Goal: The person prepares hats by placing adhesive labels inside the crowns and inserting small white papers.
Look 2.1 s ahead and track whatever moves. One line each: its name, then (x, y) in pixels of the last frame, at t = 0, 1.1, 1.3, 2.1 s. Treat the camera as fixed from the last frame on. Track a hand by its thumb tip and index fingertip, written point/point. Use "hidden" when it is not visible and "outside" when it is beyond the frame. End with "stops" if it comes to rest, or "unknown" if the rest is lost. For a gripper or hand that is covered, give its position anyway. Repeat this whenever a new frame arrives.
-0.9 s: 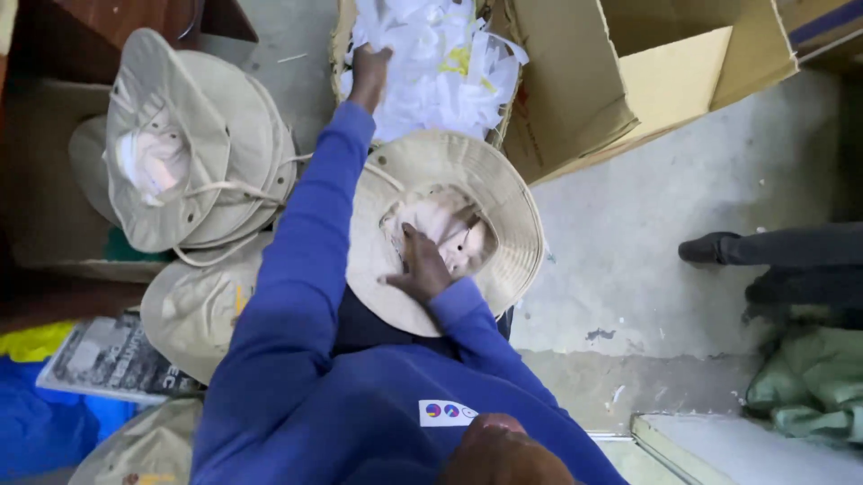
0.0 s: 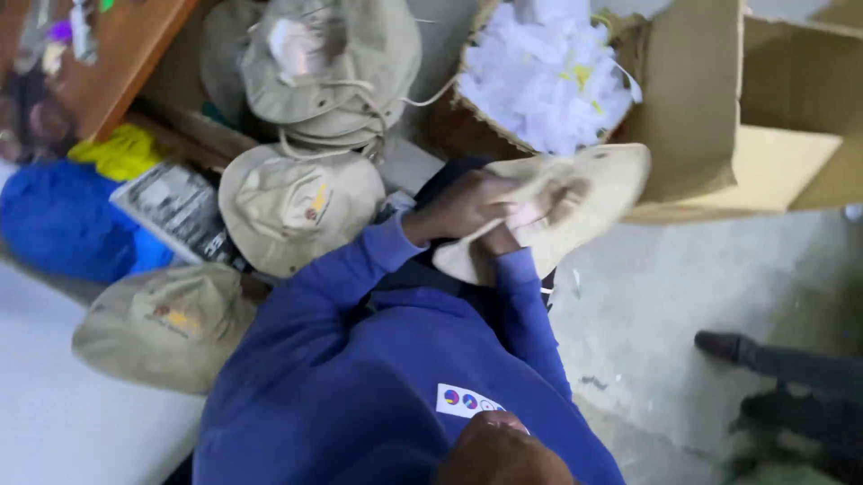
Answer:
beige bucket hat: (550, 209) (329, 58) (327, 75) (327, 75)
beige bucket hat: (299, 205) (299, 205) (310, 218) (368, 234)
left hand: (514, 205)/(515, 183) (321, 120)/(329, 124) (312, 154)/(307, 158) (348, 182)/(338, 190)
right hand: (468, 208)/(480, 186) (478, 219)/(478, 220) (480, 220)/(480, 220) (513, 263)/(460, 224)

